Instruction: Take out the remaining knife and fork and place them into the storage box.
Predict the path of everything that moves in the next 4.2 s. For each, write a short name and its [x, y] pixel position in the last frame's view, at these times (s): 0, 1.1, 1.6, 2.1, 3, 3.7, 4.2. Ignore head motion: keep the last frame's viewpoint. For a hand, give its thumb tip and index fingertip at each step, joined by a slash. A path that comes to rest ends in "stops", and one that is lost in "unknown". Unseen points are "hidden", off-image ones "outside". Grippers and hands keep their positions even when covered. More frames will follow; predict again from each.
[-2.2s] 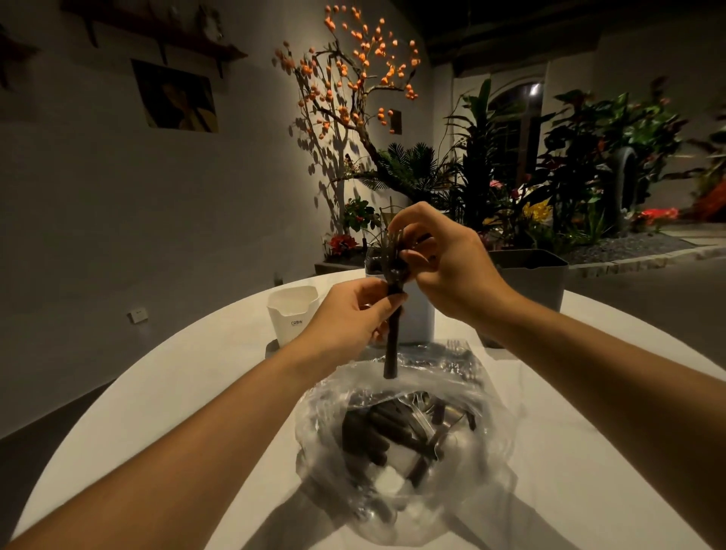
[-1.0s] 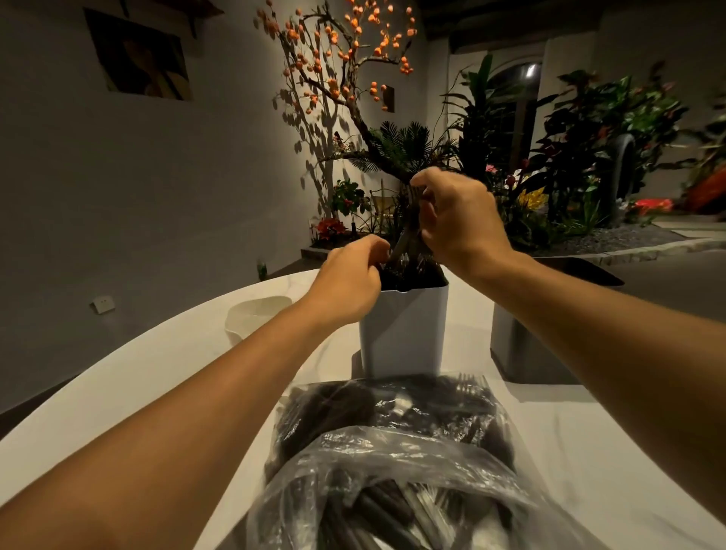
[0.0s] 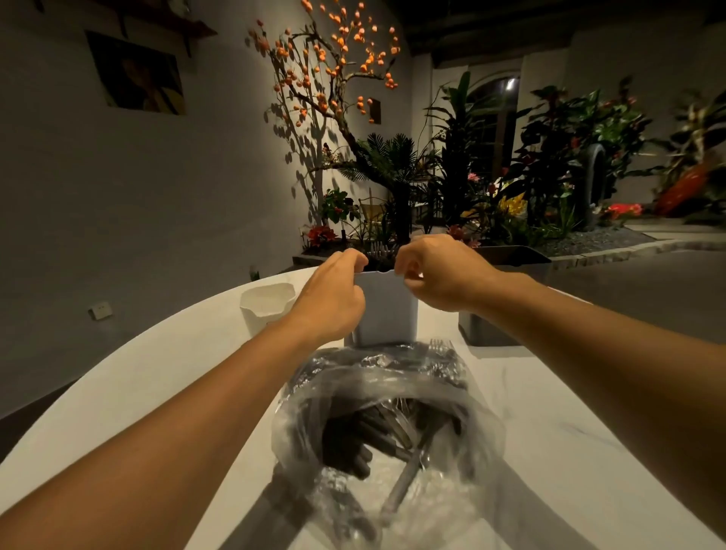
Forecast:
bunch of dark plastic knives: hidden [363, 429] [363, 429] [318, 380] [350, 413] [362, 407] [388, 358]
clear plastic bag: [388, 451] [379, 428] stops
left hand: [350, 283]/[366, 259] [323, 390]/[338, 395] [368, 424]/[372, 410] [296, 350]/[329, 364] [363, 403]/[360, 429] [373, 404]/[383, 428] [395, 333]/[417, 361]
right hand: [404, 275]/[396, 275] [375, 445]/[374, 414] [358, 449]/[364, 425] [366, 435]/[349, 399] [383, 405]/[381, 382] [390, 383]/[386, 377] [403, 323]/[409, 282]

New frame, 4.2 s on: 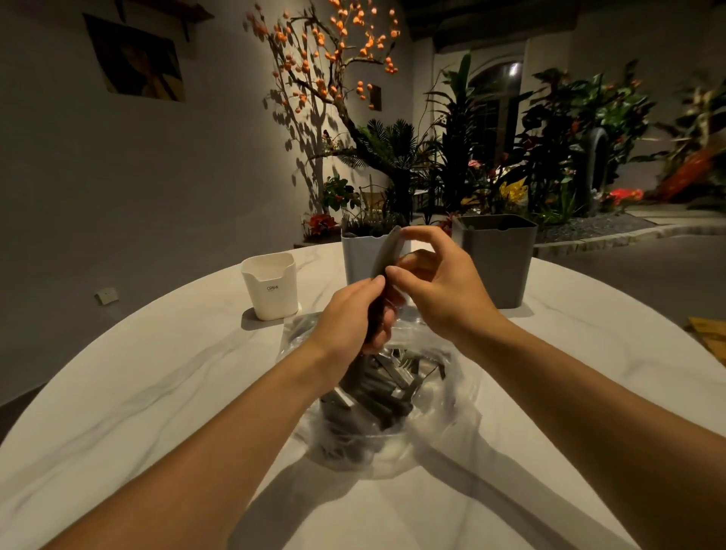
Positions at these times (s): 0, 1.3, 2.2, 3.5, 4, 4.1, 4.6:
bunch of dark plastic knives: [377, 302] [491, 208] hidden hidden hidden hidden hidden
bunch of dark plastic knives: hidden hidden hidden [365, 362] [338, 330] [335, 329] [359, 323]
left hand: [384, 279]/[403, 303] [452, 168]/[465, 190] [388, 256]/[400, 301] [369, 374]/[377, 344] [350, 321]/[362, 335] [342, 313]/[364, 332] [333, 314]/[347, 344]
right hand: [391, 270]/[396, 233] [497, 205]/[486, 177] [418, 366]/[398, 361] [367, 359]/[364, 350] [370, 349]/[363, 332] [352, 375]/[345, 337] [378, 328]/[367, 333]

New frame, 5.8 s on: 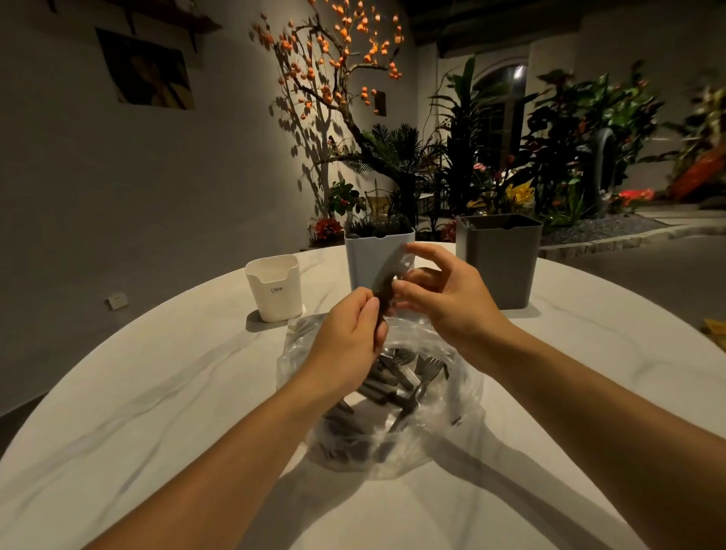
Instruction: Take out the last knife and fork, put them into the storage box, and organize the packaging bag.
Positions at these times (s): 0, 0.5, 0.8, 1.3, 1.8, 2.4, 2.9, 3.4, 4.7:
bunch of dark plastic knives: [381, 308] [428, 269] [460, 221] [503, 151] hidden hidden hidden hidden hidden
clear plastic bag: [383, 401] [383, 401] [383, 401] [383, 401] [383, 401] [383, 401] [380, 373] [383, 386] [381, 403]
left hand: [378, 297]/[389, 319] [425, 246]/[434, 248] [458, 206]/[464, 213] [496, 141]/[505, 149] [443, 208]/[463, 194] [394, 265]/[402, 279] [344, 350]/[369, 313] [324, 334]/[337, 348] [332, 365]/[356, 357]
right hand: [397, 288]/[399, 250] [432, 232]/[428, 182] [469, 204]/[467, 137] [510, 125]/[517, 80] [513, 205]/[491, 184] [406, 334]/[399, 344] [393, 376]/[388, 368] [361, 392]/[363, 378] [368, 388]/[373, 371]

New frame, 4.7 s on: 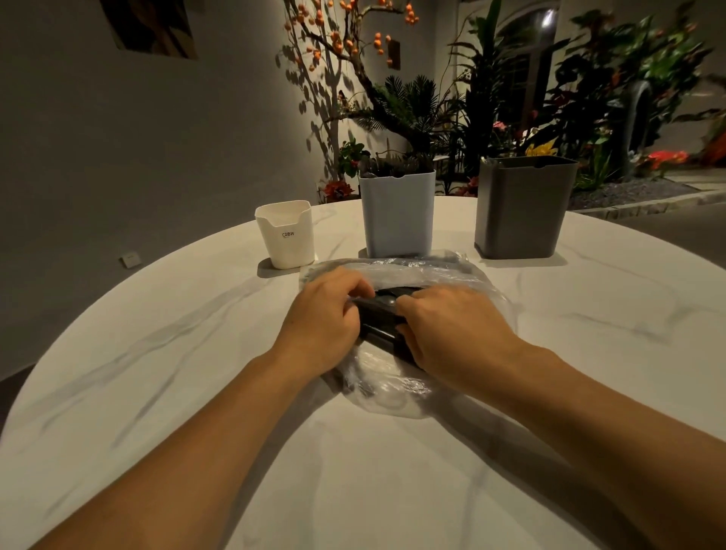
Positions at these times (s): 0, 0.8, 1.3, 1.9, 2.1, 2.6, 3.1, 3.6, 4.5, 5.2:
bunch of dark plastic forks: [379, 310] [372, 283] [324, 251] [346, 249] [353, 248] [351, 254] [386, 256] [375, 195] [397, 77] [395, 154]
left hand: [348, 304]/[373, 296] [379, 287]/[385, 282] [318, 231]/[341, 239] [341, 238]/[372, 256] [341, 239]/[388, 245] [347, 236]/[373, 262] [373, 273]/[384, 251] [375, 193]/[394, 211] [360, 84]/[383, 94] [347, 110]/[370, 124]
right hand: [387, 324]/[391, 310] [397, 278]/[400, 245] [391, 297]/[369, 286] [386, 278]/[370, 284] [395, 274]/[375, 278] [377, 291]/[361, 277] [421, 255]/[408, 243] [411, 169]/[406, 155] [405, 53]/[407, 14] [424, 145]/[403, 134]

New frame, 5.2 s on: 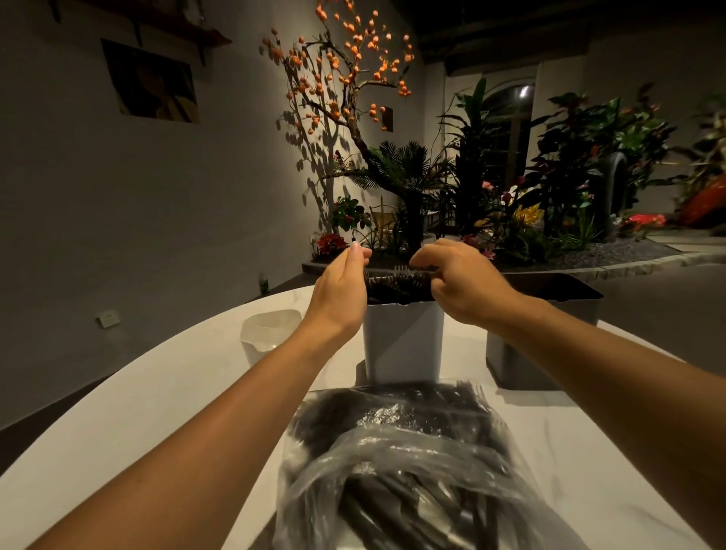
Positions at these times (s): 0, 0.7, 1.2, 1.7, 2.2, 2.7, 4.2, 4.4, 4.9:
bunch of dark plastic knives: hidden hidden [389, 511] [394, 521] [358, 469] [332, 465] [384, 495] [387, 506] [427, 446]
left hand: [350, 241]/[375, 250] [358, 443]/[381, 493] [333, 454]/[356, 485] [383, 531]/[404, 486] [368, 475]/[388, 467] [319, 440]/[341, 413] [397, 494]/[401, 508] [400, 472]/[420, 512] [435, 401]/[460, 457]
right hand: [435, 275]/[410, 258] outside [402, 548]/[408, 516] [380, 540]/[388, 499] [429, 480]/[405, 489] [406, 515]/[373, 492] [430, 490]/[423, 445] [433, 460]/[430, 421] [451, 389]/[452, 325]

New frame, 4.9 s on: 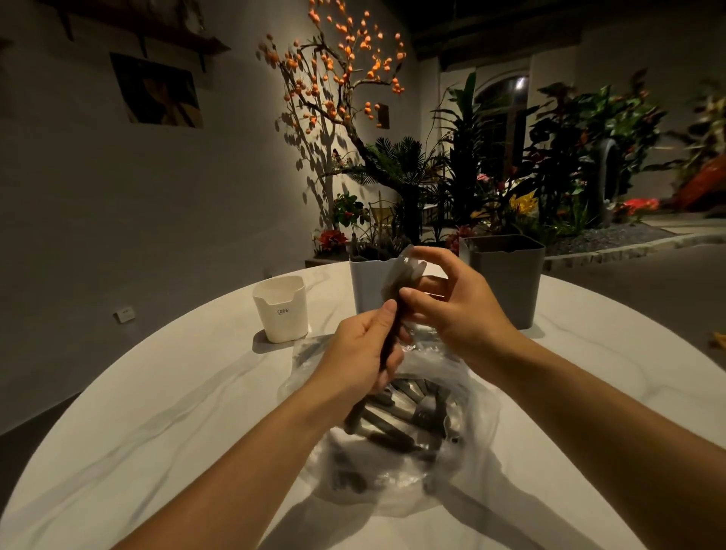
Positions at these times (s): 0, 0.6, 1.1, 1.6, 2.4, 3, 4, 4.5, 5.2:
bunch of dark plastic knives: [387, 331] [451, 277] [497, 207] [507, 184] [482, 239] hidden hidden hidden hidden
bunch of dark plastic cutlery: hidden hidden hidden hidden hidden hidden [372, 385] [372, 390] [366, 400]
clear plastic bag: [395, 431] [395, 431] [395, 431] [395, 431] [395, 431] [395, 431] [390, 401] [387, 408] [385, 415]
left hand: [391, 300]/[410, 339] [455, 266]/[474, 278] [502, 210]/[506, 212] [499, 184]/[510, 183] [451, 227]/[466, 213] [387, 276]/[394, 283] [336, 361]/[357, 341] [333, 374]/[353, 366] [359, 405]/[372, 381]
right hand: [404, 296]/[404, 252] [462, 241]/[468, 186] [508, 192]/[504, 142] [517, 161]/[513, 124] [511, 230]/[483, 217] [402, 341]/[405, 353] [361, 435]/[385, 396] [379, 409]/[387, 401] [364, 409]/[357, 384]

